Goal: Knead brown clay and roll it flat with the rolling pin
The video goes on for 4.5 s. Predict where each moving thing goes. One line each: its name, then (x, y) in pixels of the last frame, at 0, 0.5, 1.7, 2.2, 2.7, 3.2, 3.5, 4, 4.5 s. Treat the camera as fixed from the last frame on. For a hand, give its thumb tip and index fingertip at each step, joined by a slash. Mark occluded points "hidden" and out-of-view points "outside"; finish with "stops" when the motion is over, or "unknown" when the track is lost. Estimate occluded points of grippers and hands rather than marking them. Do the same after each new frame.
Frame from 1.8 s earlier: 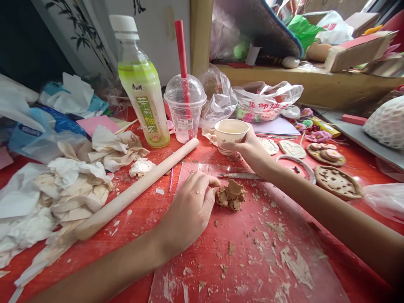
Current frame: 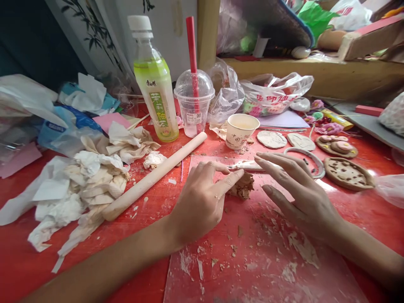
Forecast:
left hand: (221, 185)/(244, 171) (220, 187)/(244, 175) (218, 188)/(238, 185) (224, 183)/(232, 161) (223, 187)/(232, 180) (205, 206)/(217, 220) (202, 213)/(209, 223) (217, 202)/(233, 206) (219, 192)/(226, 192)
right hand: (265, 185)/(259, 159) (259, 190)/(244, 168) (261, 194)/(251, 168) (268, 181)/(254, 166) (269, 197)/(264, 197) (267, 208)/(249, 202) (265, 214)/(248, 208) (270, 197)/(255, 194) (268, 205)/(253, 199)

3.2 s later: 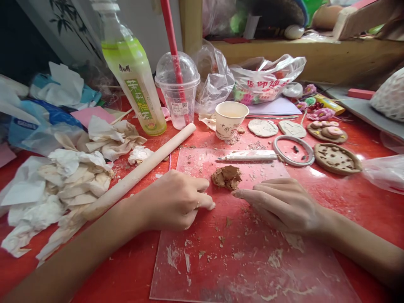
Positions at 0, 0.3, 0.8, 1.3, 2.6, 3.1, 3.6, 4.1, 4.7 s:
left hand: (191, 200)/(205, 213) (188, 207)/(197, 217) (202, 195)/(219, 199) (203, 186)/(212, 185) (219, 152)/(220, 160) (218, 157)/(214, 149) (211, 158)/(211, 145) (231, 161)/(240, 151) (220, 165)/(223, 159)
right hand: (254, 199)/(235, 194) (251, 204)/(234, 200) (257, 188)/(242, 184) (255, 195)/(239, 191) (248, 176)/(236, 159) (250, 177)/(236, 162) (253, 177)/(238, 164) stops

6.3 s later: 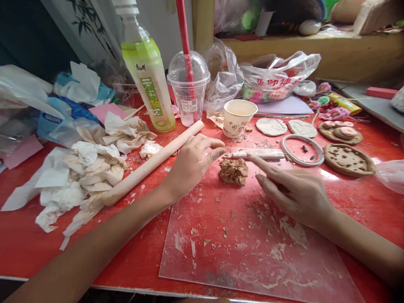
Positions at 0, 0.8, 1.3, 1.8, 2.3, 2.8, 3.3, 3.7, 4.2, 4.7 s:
lump of brown clay: (233, 171) (234, 172) (235, 180) stops
wooden rolling pin: (154, 162) (154, 162) (152, 162) (179, 163) (210, 165) (218, 156) (217, 178) (213, 196) (220, 163) (218, 163)
left hand: (224, 150)/(226, 149) (228, 166)/(228, 163) (199, 132)/(194, 137) unknown
right hand: (262, 177)/(249, 157) (259, 180)/(244, 159) (261, 179)/(248, 158) (262, 177)/(249, 156) (266, 165)/(271, 133) (273, 163)/(265, 153) (280, 161)/(268, 162) (279, 147)/(260, 165) (284, 144)/(270, 146) (274, 162)/(258, 148)

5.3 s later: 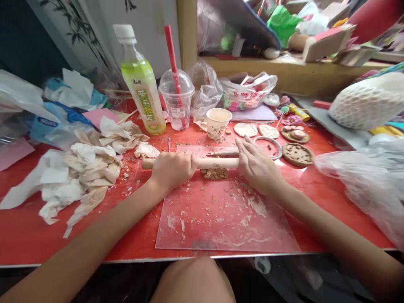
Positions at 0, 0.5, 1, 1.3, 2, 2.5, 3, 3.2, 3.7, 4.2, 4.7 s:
wooden rolling pin: (199, 163) (196, 159) (195, 161) (197, 166) (197, 178) (198, 168) (199, 167) (198, 170) (197, 178) (200, 168) (203, 165)
left hand: (192, 156)/(183, 163) (187, 155)/(187, 156) (207, 129)/(201, 130) (208, 150)/(205, 135) (208, 165)/(207, 152) (208, 150)/(204, 138) (208, 149)/(206, 132) (210, 156)/(208, 134) (210, 169)/(210, 145) (198, 152)/(204, 140) (202, 146)/(204, 139)
right hand: (240, 155)/(236, 141) (219, 151)/(216, 134) (224, 158)/(219, 138) (220, 177)/(223, 141) (228, 186)/(220, 151) (223, 156)/(217, 132) (218, 164)/(219, 129) (219, 179)/(221, 138) (229, 205)/(228, 154) (225, 160)/(223, 132) (233, 153)/(229, 123)

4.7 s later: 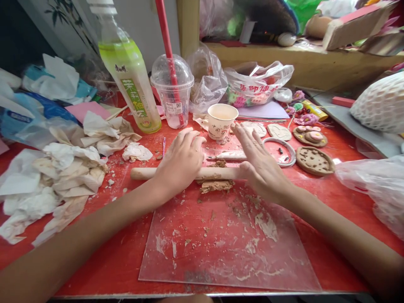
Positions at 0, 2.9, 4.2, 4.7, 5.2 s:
lump of brown clay: (216, 184) (216, 184) (219, 177) (224, 179) (229, 188)
wooden rolling pin: (201, 173) (199, 174) (202, 166) (212, 172) (211, 171)
left hand: (201, 149)/(203, 140) (199, 160)/(200, 157) (190, 157)/(181, 165) (203, 171)/(207, 158) (211, 210)/(224, 194)
right hand: (240, 162)/(235, 122) (241, 225)/(225, 200) (244, 166)/(244, 155) (256, 157)/(257, 171) (248, 156)/(254, 174)

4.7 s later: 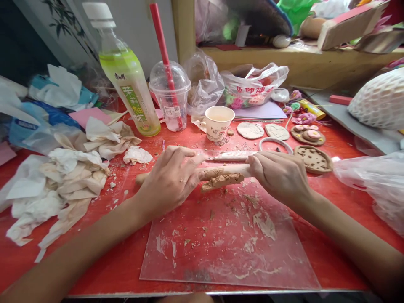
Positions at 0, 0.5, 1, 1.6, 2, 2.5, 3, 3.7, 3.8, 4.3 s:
lump of brown clay: (222, 180) (227, 188) (225, 183) (219, 187) stops
wooden rolling pin: (210, 173) (209, 172) (203, 148) (207, 183) (203, 196) (205, 179) (203, 183) (204, 179) (202, 191) (201, 191)
left hand: (201, 172)/(205, 160) (210, 211)/(222, 195) (203, 204)/(223, 202) (193, 171)/(194, 147) (200, 199)/(202, 170) (198, 164)/(194, 144) (197, 171)/(193, 151) (196, 164)/(192, 141) (198, 189)/(195, 160) (203, 195)/(200, 163)
right hand: (252, 158)/(254, 171) (244, 157)/(252, 175) (254, 144)/(261, 174) (241, 163)/(242, 170) (246, 221)/(243, 172) (240, 182)/(241, 142) (240, 189)/(240, 148) (232, 187)/(241, 143) (240, 225)/(245, 167) (239, 226)/(242, 166)

